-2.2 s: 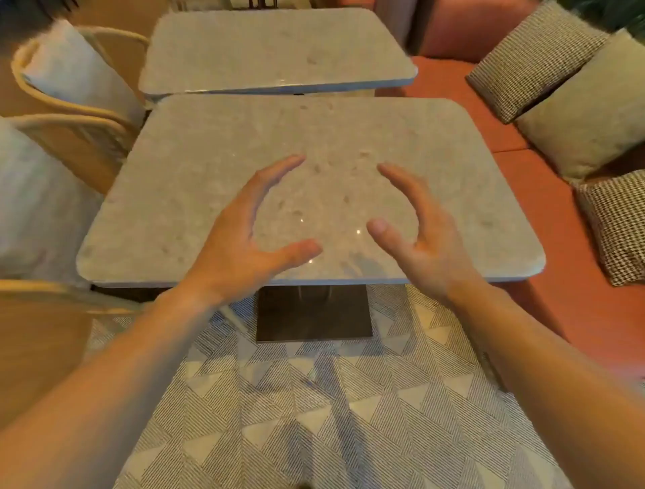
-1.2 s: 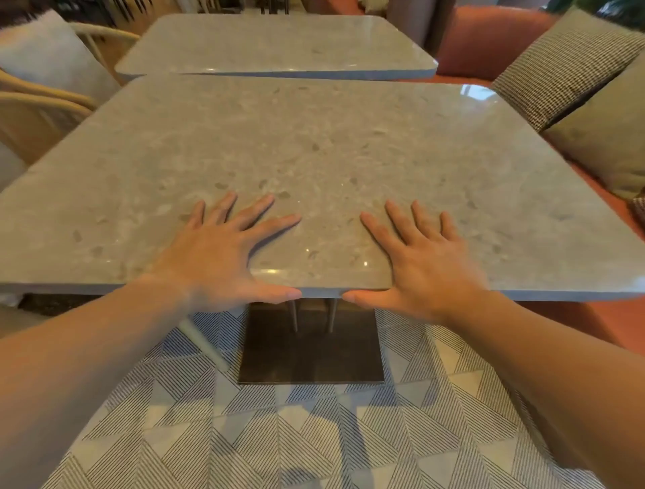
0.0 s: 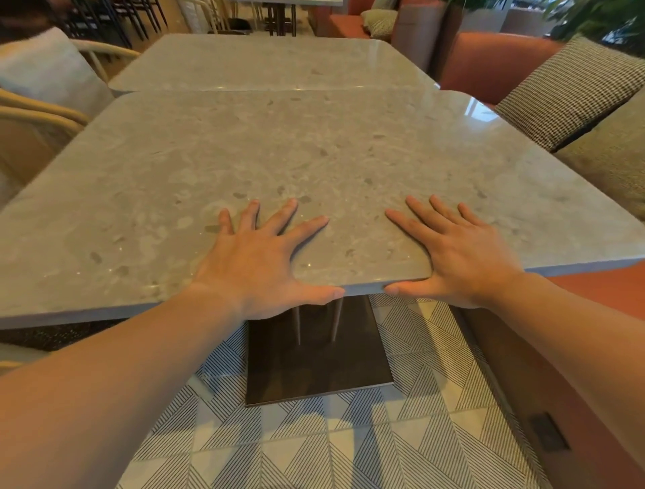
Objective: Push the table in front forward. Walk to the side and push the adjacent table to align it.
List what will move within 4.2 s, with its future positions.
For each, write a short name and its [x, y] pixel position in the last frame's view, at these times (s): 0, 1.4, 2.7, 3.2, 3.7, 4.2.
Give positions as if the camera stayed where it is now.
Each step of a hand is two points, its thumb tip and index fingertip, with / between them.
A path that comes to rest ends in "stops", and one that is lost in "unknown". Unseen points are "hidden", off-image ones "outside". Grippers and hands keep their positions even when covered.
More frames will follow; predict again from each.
gray marble-top table: [296, 166] [341, 183] [341, 183] [341, 183] [341, 183] [322, 196]

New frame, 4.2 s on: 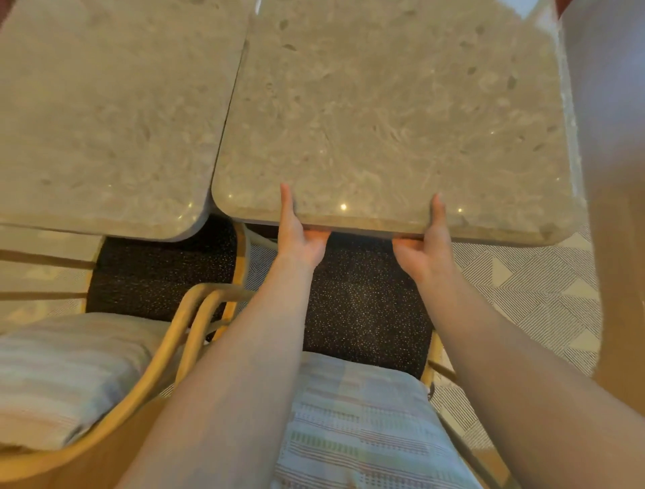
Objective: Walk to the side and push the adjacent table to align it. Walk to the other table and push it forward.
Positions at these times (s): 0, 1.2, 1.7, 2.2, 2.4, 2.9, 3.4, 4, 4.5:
gray marble-top table: [398, 58] [403, 80] [383, 73] [383, 73] [383, 73] hidden hidden hidden hidden
left hand: [292, 181]/[306, 192] [293, 221]/[302, 226] unknown
right hand: [428, 192]/[412, 202] [424, 232]/[413, 236] unknown

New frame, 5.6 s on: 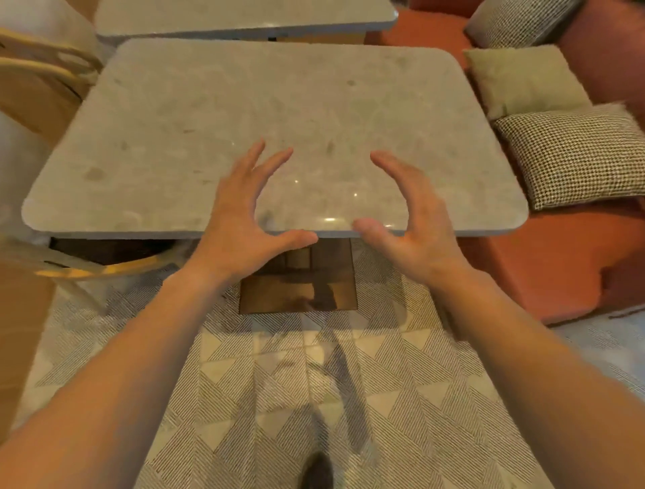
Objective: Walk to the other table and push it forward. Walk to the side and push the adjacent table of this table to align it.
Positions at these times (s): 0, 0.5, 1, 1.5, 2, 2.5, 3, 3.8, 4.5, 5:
gray marble-top table: [284, 123] [297, 131] [303, 121] [301, 105] [298, 104] stops
left hand: [323, 233]/[297, 146] [295, 234]/[287, 171] [307, 221]/[299, 162] [340, 190]/[321, 136] [343, 185]/[323, 133] [334, 123]/[313, 106] outside outside outside outside
right hand: [351, 217]/[369, 157] [325, 235]/[329, 176] [338, 217]/[338, 167] [365, 186]/[357, 142] [370, 178]/[359, 136] [349, 158]/[353, 126] outside outside outside outside

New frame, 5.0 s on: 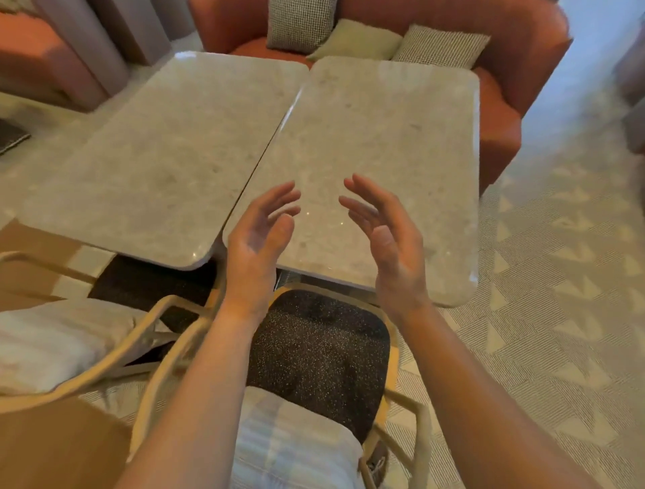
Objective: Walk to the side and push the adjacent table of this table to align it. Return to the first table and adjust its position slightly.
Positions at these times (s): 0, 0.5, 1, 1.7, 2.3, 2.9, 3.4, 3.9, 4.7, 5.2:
gray marble-top table: [373, 151] [373, 151] [365, 165] [361, 179] [354, 179] [323, 199] [323, 199] hidden hidden hidden
left hand: [291, 209]/[287, 182] [267, 250]/[267, 257] [277, 235]/[274, 247] [269, 262]/[268, 269] [264, 262]/[262, 270] unknown
right hand: [379, 211]/[356, 175] [338, 274]/[335, 282] [371, 258]/[366, 260] [366, 283]/[362, 286] [360, 286]/[353, 289] unknown

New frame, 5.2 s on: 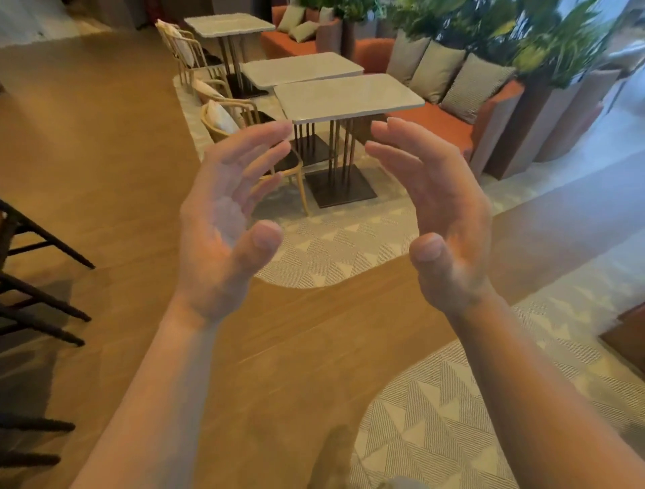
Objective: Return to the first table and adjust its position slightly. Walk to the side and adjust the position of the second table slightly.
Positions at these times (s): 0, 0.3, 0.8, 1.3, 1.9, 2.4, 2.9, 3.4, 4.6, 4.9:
left hand: [275, 207]/[276, 127] [383, 81]/[372, 55] [397, 26]/[388, 10] [400, 8]/outside [395, 26]/[384, 19] [351, 107]/[350, 117] [336, 108]/[337, 115] [337, 106]/[338, 115] [342, 106]/[343, 119] [332, 76]/[335, 87]
right hand: [422, 213]/[395, 123] [448, 84]/[432, 59] [437, 24]/[426, 14] [431, 5]/[423, 2] [416, 20]/[408, 21] [385, 103]/[384, 113] [385, 103]/[382, 109] [385, 99]/[384, 106] [379, 97]/[380, 103] [353, 74]/[349, 87]

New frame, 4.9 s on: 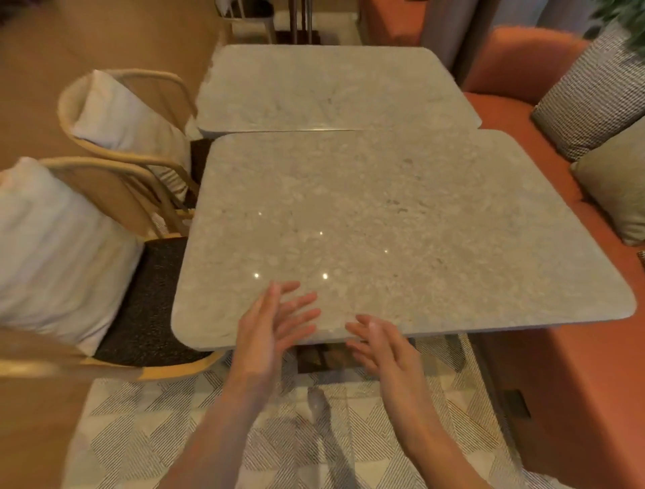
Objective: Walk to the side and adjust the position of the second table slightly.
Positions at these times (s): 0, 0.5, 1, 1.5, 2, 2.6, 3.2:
gray marble-top table: [375, 217] [375, 217] [375, 217] [375, 217] [375, 217] [366, 226] [354, 226]
left hand: [278, 273]/[303, 283] outside outside [28, 23]/[92, 48] [167, 141]/[189, 161] [233, 169]/[244, 180] [219, 172]/[232, 182]
right hand: [363, 315]/[352, 314] outside outside [19, 46]/[111, 66] [168, 203]/[198, 227] [225, 228]/[236, 234] [208, 223]/[218, 232]

